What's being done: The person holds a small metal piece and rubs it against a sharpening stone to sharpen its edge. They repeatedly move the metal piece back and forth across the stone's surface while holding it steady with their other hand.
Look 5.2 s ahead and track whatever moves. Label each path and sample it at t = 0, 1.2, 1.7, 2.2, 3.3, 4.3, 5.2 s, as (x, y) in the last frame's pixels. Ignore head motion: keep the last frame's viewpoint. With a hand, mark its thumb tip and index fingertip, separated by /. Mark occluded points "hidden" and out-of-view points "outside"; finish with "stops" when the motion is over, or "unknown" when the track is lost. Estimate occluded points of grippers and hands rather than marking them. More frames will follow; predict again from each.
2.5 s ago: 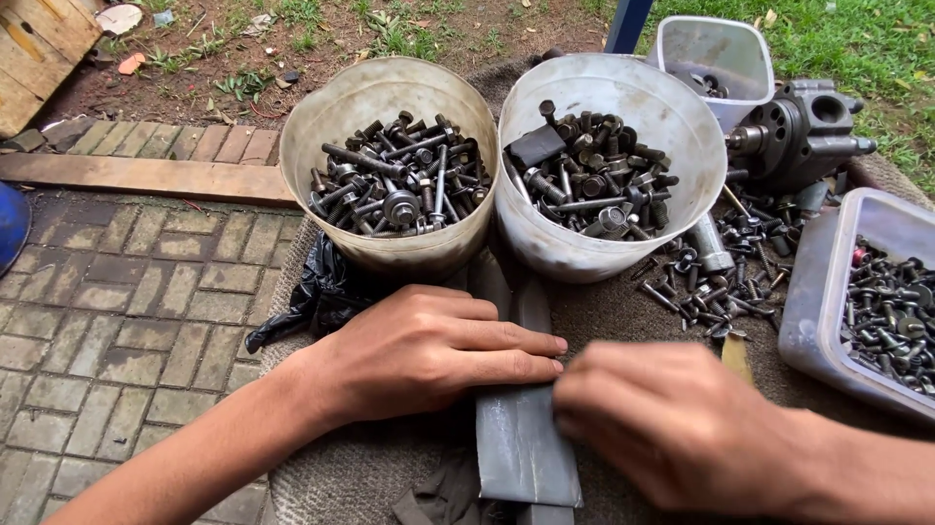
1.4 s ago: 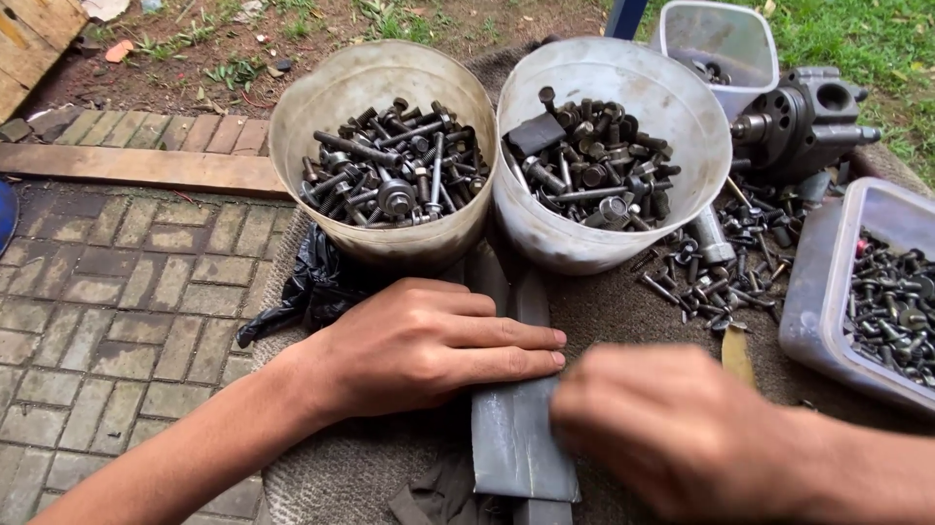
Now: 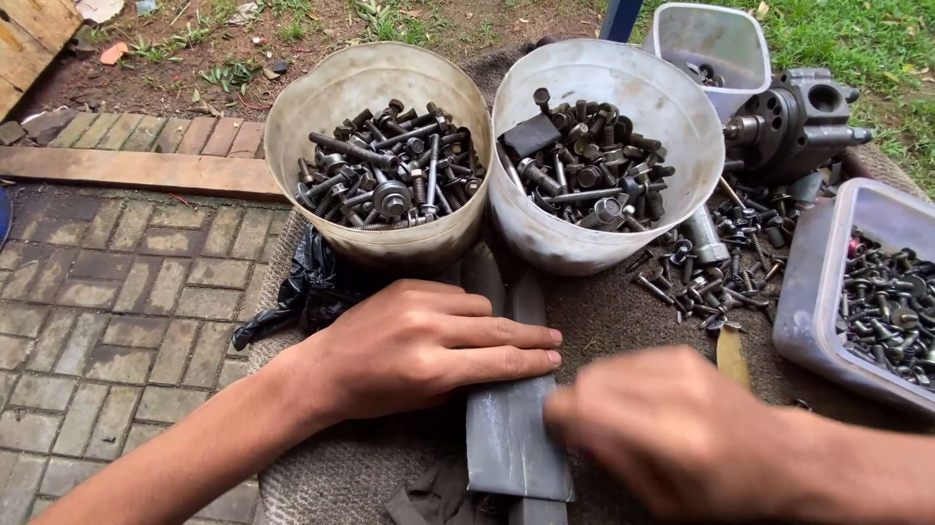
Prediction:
right hand: (582, 439)/(557, 423) (563, 403)/(549, 391) (570, 472)/(551, 457) (564, 439)/(555, 425) (562, 397)/(549, 383) (593, 479)/(550, 441) (591, 454)/(552, 421)

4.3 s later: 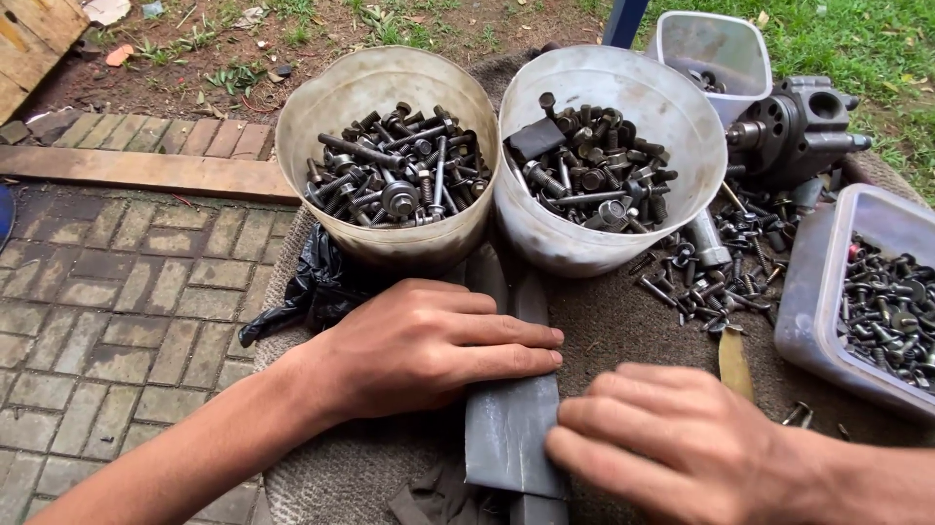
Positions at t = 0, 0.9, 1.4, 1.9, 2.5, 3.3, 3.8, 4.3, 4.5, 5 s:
right hand: (599, 476)/(556, 439) (597, 450)/(557, 419) (596, 482)/(566, 455) (564, 426)/(578, 422) (585, 448)/(568, 446) (560, 393)/(567, 388) (587, 458)/(578, 456) (563, 481)/(577, 466) (571, 418)/(580, 426) (564, 410)/(581, 411)

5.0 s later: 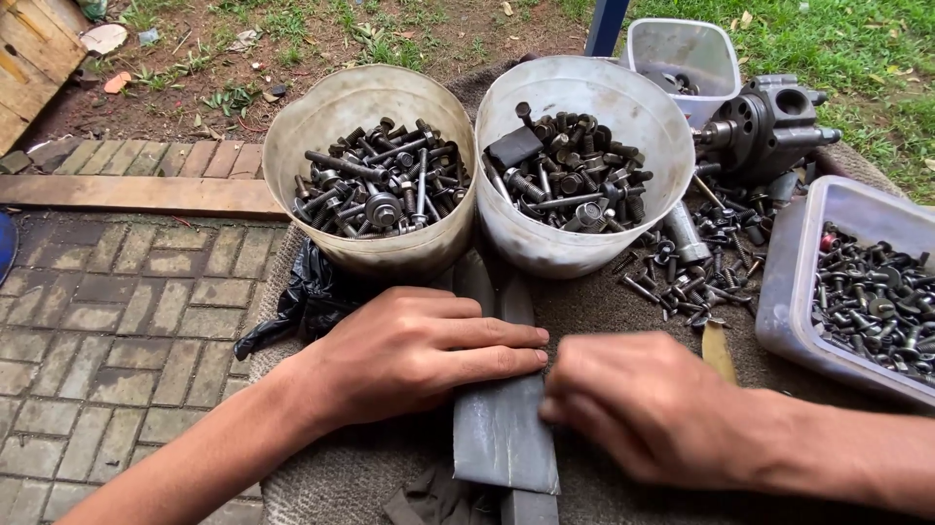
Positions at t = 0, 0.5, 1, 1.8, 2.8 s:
right hand: (546, 407)/(564, 408) (534, 443)/(550, 420) (545, 430)/(553, 414) (552, 442)/(544, 425) (554, 416)/(549, 416)

